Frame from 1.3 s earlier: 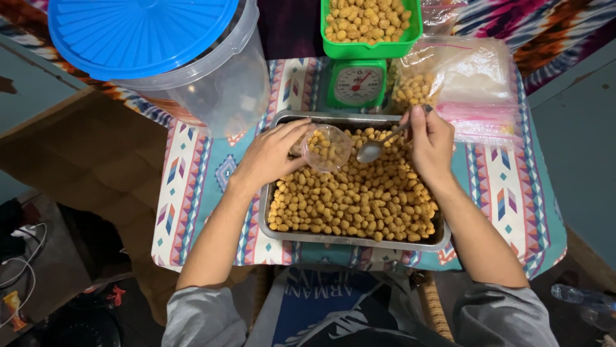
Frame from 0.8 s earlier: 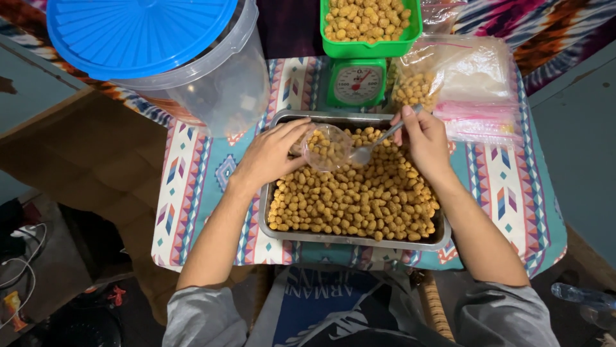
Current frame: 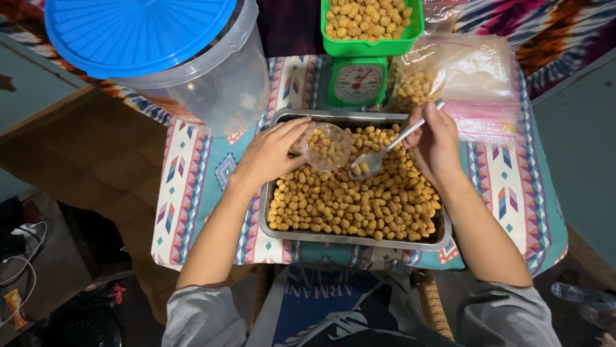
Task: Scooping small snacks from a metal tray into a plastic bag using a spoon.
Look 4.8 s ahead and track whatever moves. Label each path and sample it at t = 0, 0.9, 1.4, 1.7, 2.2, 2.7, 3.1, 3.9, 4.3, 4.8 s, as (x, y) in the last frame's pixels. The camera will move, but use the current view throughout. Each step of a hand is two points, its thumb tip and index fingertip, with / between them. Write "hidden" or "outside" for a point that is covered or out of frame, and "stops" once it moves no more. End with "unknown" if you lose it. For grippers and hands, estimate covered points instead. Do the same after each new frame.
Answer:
metal spoon: (387, 149) (371, 149) (388, 147) (377, 146) (366, 151) (364, 158) (360, 162) (367, 163) (371, 159) (376, 150)
right hand: (431, 105)/(411, 122) (424, 117)/(399, 128) (435, 100)/(409, 114) (412, 105)/(391, 120) (394, 117)/(376, 132) (385, 123)/(375, 137) (385, 126)/(374, 135) (390, 122)/(377, 134) (406, 115)/(389, 127) (424, 110)/(405, 122)

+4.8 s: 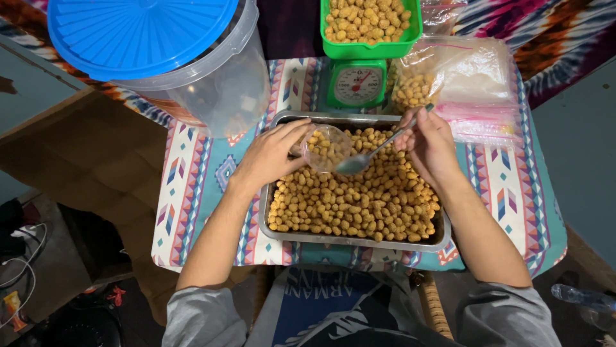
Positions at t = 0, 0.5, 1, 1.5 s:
right hand: (423, 111)/(404, 123) (402, 115)/(391, 130) (407, 107)/(392, 121) (414, 106)/(400, 119)

